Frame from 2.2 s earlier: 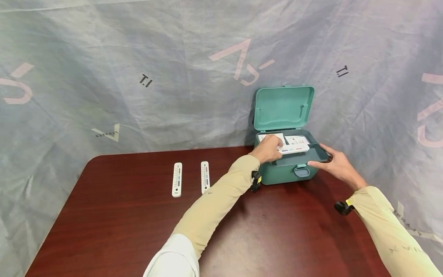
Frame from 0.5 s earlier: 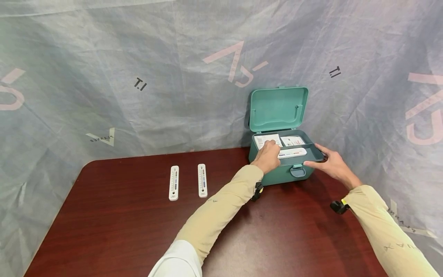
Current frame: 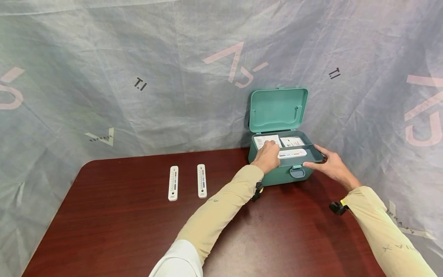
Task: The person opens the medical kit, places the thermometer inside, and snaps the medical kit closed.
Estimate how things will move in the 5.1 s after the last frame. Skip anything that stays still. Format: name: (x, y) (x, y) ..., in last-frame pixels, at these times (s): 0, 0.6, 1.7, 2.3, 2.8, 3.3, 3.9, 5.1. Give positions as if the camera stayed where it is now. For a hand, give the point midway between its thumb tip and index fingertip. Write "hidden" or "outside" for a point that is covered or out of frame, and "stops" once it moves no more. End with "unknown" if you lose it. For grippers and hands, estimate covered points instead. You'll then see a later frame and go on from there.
left hand: (277, 160) (276, 151) (261, 146) (255, 151) (247, 155) (237, 160) (229, 165) (211, 177)

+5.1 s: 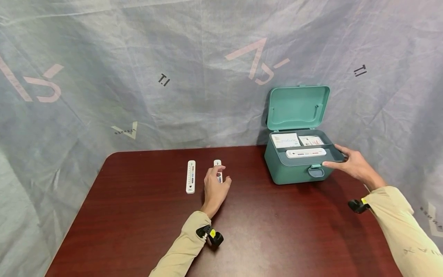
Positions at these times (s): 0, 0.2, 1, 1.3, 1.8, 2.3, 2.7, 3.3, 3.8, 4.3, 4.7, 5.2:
white thermometer case: (219, 175) (219, 175) (219, 175) (219, 175) (220, 175) (219, 174) (224, 171) (232, 169) (237, 167) (244, 165) (248, 163) (255, 158)
left hand: (228, 173) (226, 174) (221, 181) (220, 181) (220, 184) (218, 187) (220, 182) (226, 179) (231, 177) (237, 174) (240, 173) (247, 168)

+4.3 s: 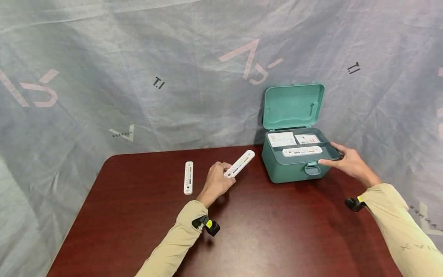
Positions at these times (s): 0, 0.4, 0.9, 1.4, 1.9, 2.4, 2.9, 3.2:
white thermometer case: (239, 165) (244, 163) (250, 158) (257, 154) (264, 152) (271, 151) (278, 150) (280, 149)
left hand: (233, 174) (237, 173) (242, 168) (249, 163) (256, 160) (262, 159) (267, 157) (269, 156)

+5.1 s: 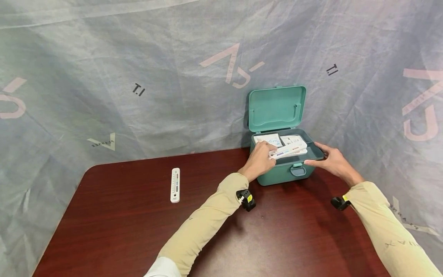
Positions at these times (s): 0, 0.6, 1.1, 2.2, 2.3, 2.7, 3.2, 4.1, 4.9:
white thermometer case: (287, 150) (289, 152) (290, 154) (292, 157) stops

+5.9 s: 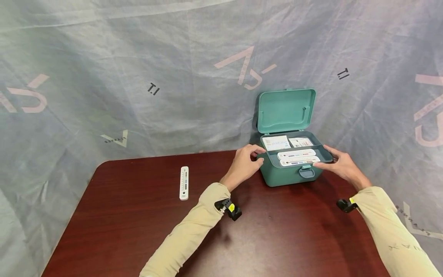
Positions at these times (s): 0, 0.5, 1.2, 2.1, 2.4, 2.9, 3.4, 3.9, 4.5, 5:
left hand: (264, 155) (255, 158) (245, 161) (228, 168) (224, 171) (218, 178) (207, 180) (192, 182) (184, 188) (184, 188)

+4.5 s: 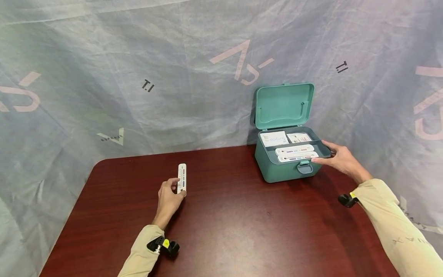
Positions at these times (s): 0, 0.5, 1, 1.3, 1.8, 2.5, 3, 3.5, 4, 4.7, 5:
white thermometer case: (181, 179) (182, 179) (183, 178) (185, 179) (190, 178) (202, 173) (213, 165) (225, 160) (236, 158) (247, 155) (250, 153)
left hand: (181, 186) (182, 186) (181, 190) (180, 189) (183, 187) (194, 183) (203, 175) (215, 169) (224, 167) (235, 162) (238, 160)

